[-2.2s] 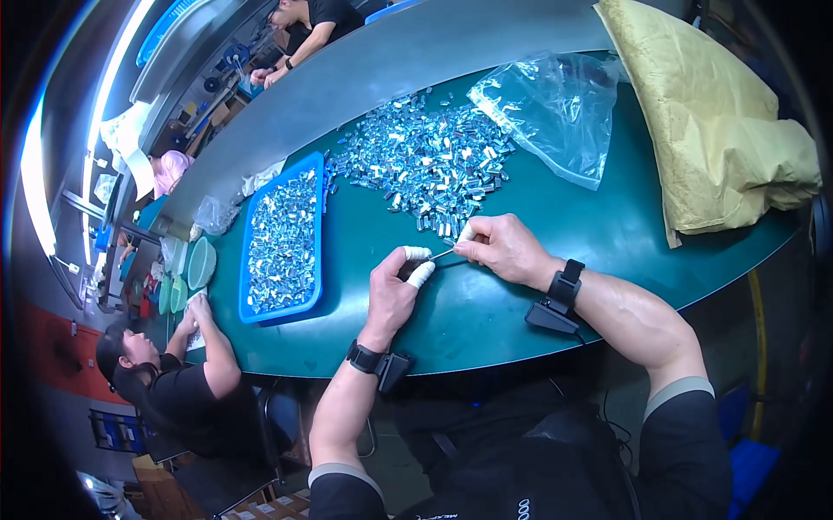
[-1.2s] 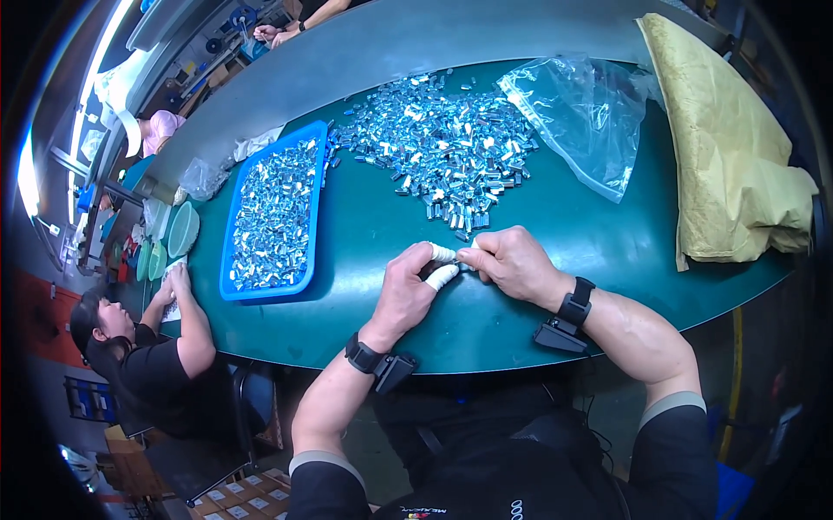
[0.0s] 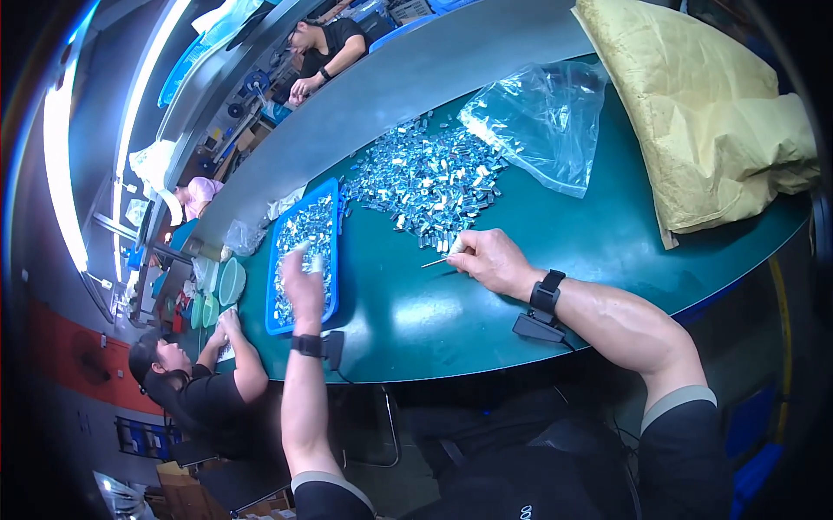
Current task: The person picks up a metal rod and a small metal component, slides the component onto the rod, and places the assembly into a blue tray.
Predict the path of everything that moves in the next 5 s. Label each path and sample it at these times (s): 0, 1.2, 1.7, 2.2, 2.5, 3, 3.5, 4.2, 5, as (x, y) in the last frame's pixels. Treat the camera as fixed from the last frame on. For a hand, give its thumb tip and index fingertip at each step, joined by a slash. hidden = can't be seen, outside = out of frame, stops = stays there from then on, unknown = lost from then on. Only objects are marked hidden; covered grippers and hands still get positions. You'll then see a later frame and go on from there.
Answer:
small metal component: hidden (436, 268) (445, 269) (326, 266) hidden hidden hidden hidden hidden
small metal component: hidden hidden hidden hidden hidden (412, 253) (429, 263) (438, 268) (440, 271)
left hand: (312, 251)/(306, 242) (434, 274)/(433, 263) (442, 274)/(443, 265) (329, 272)/(327, 263) (369, 252)/(363, 234) (411, 258)/(408, 249) (426, 269)/(425, 261) (435, 275)/(433, 266) (437, 278)/(435, 269)
right hand: (450, 259)/(460, 261) (455, 257)/(464, 267) (454, 260)/(469, 272) (456, 241)/(464, 252) (458, 243)/(465, 254) (458, 246)/(467, 258) (458, 248)/(465, 256) (462, 256)/(466, 262) (461, 259)/(475, 270)

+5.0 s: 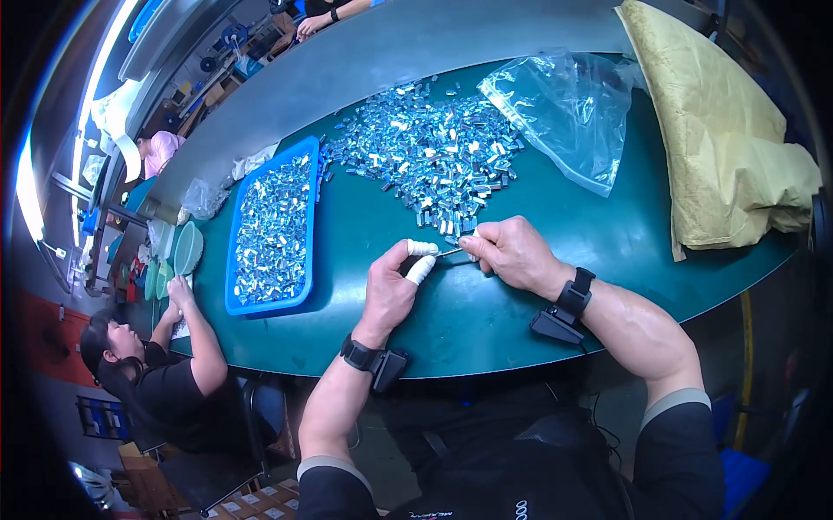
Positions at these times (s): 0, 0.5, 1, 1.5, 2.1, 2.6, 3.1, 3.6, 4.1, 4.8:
thin metal rod: (450, 252) (450, 250) (449, 254) (449, 254) (444, 236) (490, 171) (478, 179) (467, 193) (438, 246) (442, 244)
small metal component: (436, 255) (435, 254) (443, 255) (440, 257) (297, 227) hidden hidden hidden hidden hidden
left hand: (432, 262)/(431, 252) (433, 262)/(433, 249) (440, 263)/(440, 250) (438, 263)/(437, 252) (308, 238)/(304, 229) (502, 223)/(500, 198) (436, 225)/(437, 212) (439, 288)/(439, 271) (399, 244)/(406, 241) (401, 245)/(407, 237)
right hand: (466, 245)/(478, 258) (464, 240)/(472, 253) (456, 246)/(470, 262) (457, 246)/(471, 254) (461, 222)/(472, 251) (511, 173)/(506, 203) (502, 178)/(498, 207) (490, 187)/(488, 213) (458, 240)/(464, 255) (460, 243)/(468, 258)

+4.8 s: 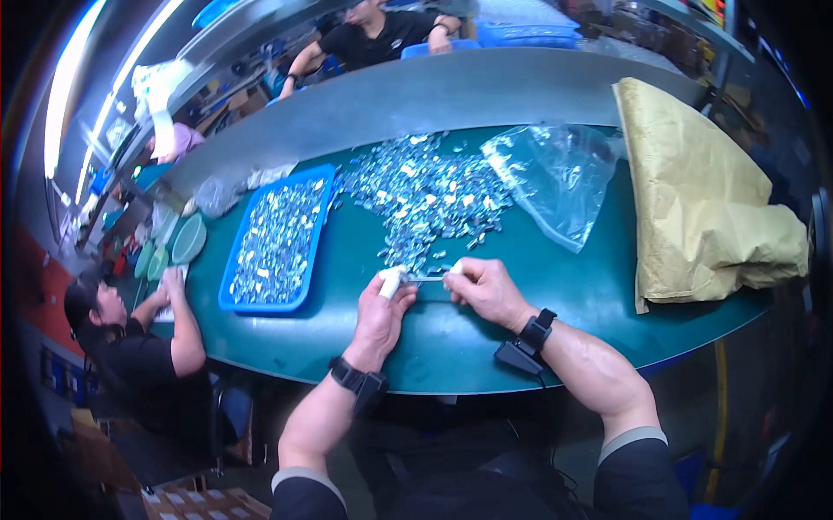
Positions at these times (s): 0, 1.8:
thin metal rod: (428, 278) (437, 297)
small metal component: (404, 274) (434, 298)
left hand: (392, 276)/(398, 270) (431, 305)/(432, 294)

